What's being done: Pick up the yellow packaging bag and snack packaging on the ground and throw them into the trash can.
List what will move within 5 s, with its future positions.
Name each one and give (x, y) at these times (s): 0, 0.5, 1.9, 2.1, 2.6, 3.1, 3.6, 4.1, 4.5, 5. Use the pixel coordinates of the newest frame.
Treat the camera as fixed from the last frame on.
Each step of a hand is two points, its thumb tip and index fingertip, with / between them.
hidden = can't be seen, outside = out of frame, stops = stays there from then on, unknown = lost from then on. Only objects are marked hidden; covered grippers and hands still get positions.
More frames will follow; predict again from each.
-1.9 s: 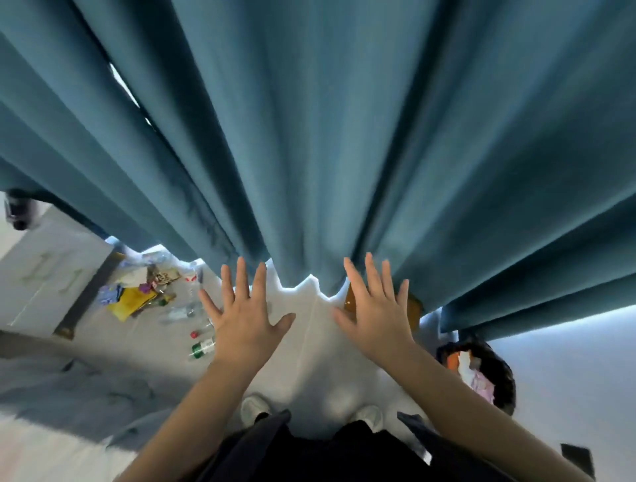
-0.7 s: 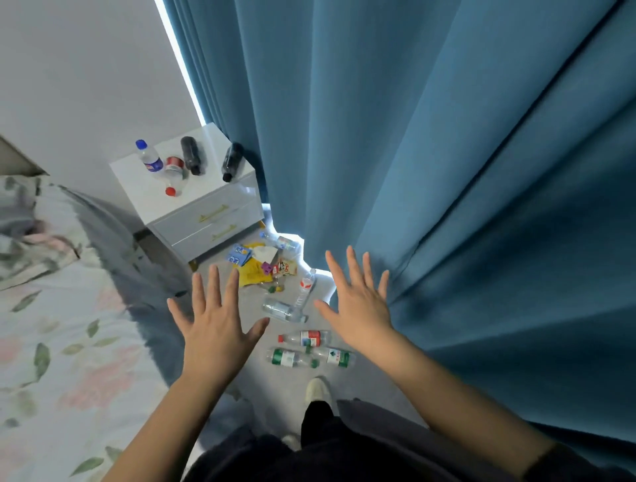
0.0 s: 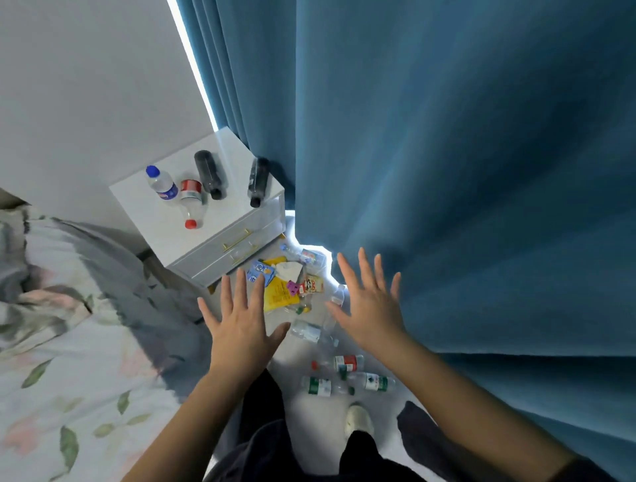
blue snack wrapper: (260, 271) (260, 271) (262, 271) (267, 272) (268, 265) (261, 249) (332, 283) (499, 463) outside outside
white tissue with pink wrapper: (289, 273) (289, 273) (286, 271) (285, 274) (291, 277) (307, 263) (384, 294) outside outside outside
left hand: (290, 315)/(258, 270) (232, 275)/(216, 231) (267, 287)/(271, 267) (269, 282)/(272, 270) (262, 273)/(266, 261) (251, 256)/(264, 236) (306, 290)/(331, 266) (475, 463)/(509, 449) outside outside
right hand: (327, 296)/(342, 252) (279, 262)/(299, 225) (295, 289)/(288, 268) (293, 282)/(290, 274) (299, 283)/(298, 280) (314, 273)/(315, 272) (383, 322)/(386, 315) outside outside outside

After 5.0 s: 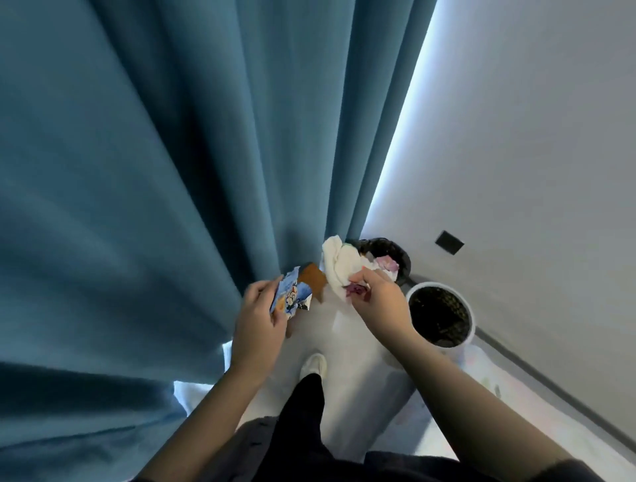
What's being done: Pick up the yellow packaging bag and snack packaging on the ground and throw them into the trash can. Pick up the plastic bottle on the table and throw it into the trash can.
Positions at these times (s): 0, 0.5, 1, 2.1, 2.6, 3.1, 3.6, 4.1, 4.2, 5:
blue snack wrapper: (290, 294) (346, 226) (367, 235) (366, 260) (366, 260) (366, 260) (366, 260) hidden hidden hidden
white tissue with pink wrapper: (344, 266) (402, 234) (414, 236) (384, 263) stops
left hand: (277, 305)/(281, 280) (342, 214)/(341, 206) (372, 222)/(369, 221) (375, 249)/(365, 232) (391, 235)/(375, 205) (345, 295)/(304, 277) outside outside outside outside
right hand: (354, 294)/(350, 283) (405, 242)/(406, 238) (422, 234)/(423, 235) (405, 261)/(408, 240) (414, 237)/(413, 207) (362, 296)/(333, 256) outside/(156, 471) outside outside outside

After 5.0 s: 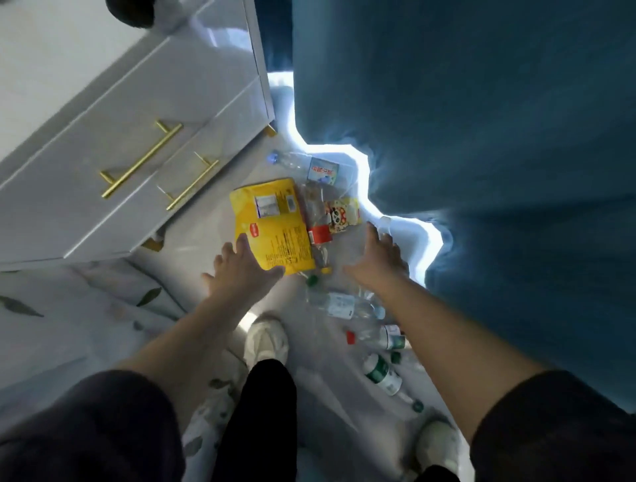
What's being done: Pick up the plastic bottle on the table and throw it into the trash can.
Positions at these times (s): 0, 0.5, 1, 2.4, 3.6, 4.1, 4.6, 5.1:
large yellow packaging bag: (272, 226) (271, 229) (270, 228) hidden hidden hidden outside outside
small cartoon snack packet: (342, 214) (341, 212) (351, 221) hidden hidden hidden outside outside
left hand: (284, 267)/(242, 233) (260, 243)/(226, 237) (256, 236)/(239, 231) unknown
right hand: (342, 263)/(370, 220) (332, 241)/(337, 202) (345, 230)/(343, 216) unknown

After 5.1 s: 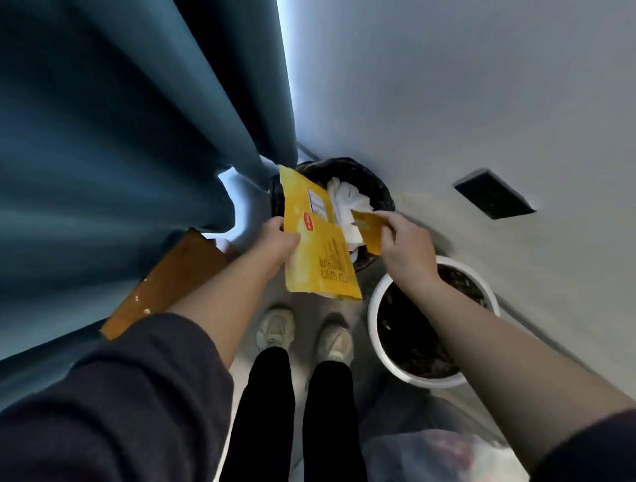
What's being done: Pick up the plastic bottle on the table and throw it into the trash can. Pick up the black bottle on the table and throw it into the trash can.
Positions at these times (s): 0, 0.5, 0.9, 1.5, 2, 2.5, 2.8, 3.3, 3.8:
small cartoon snack packet: (371, 231) (347, 220) (349, 220) (342, 221) (342, 221) (342, 221) (342, 221) hidden hidden
left hand: (297, 234)/(297, 223) (285, 221)/(293, 196) (310, 230)/(310, 207) (209, 332)/(176, 236) unknown
right hand: (385, 223)/(374, 212) (328, 239)/(329, 218) (330, 238)/(334, 217) (298, 315)/(304, 233) unknown

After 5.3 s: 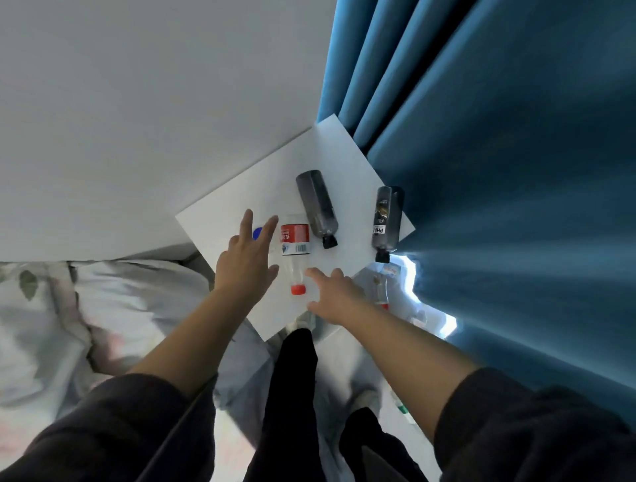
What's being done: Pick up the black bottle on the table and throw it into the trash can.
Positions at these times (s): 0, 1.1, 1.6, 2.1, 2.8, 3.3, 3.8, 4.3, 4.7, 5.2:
clear bottle with blue cap and dark blue label: (258, 235) (264, 258) (428, 306) outside outside outside outside outside outside outside
clear bottle with red cap and red label: (295, 252) (308, 241) (545, 349) outside outside outside outside outside outside outside
left hand: (278, 267)/(274, 216) (254, 273)/(260, 254) (427, 323)/(443, 287) outside outside outside outside outside outside outside
right hand: (312, 301)/(308, 270) (301, 262)/(325, 248) (546, 392)/(585, 347) outside unknown

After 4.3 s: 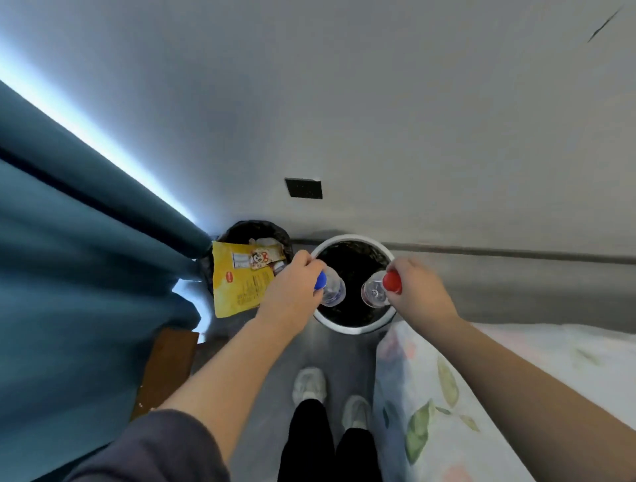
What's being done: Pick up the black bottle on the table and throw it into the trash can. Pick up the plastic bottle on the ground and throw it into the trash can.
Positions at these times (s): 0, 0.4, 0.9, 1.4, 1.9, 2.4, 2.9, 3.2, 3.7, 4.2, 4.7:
clear bottle with blue cap and dark blue label: (329, 285) (339, 278) (342, 283) (342, 281) hidden hidden hidden hidden hidden hidden hidden
clear bottle with red cap and red label: (380, 288) (358, 277) (361, 280) (367, 282) (367, 282) hidden hidden hidden hidden hidden hidden
left hand: (319, 285)/(323, 267) (329, 282)/(334, 274) (329, 281)/(335, 271) (312, 307)/(307, 270) outside unknown
right hand: (388, 289)/(389, 274) (362, 279)/(364, 270) (372, 284)/(371, 271) (382, 308)/(377, 267) outside/(177, 422) unknown

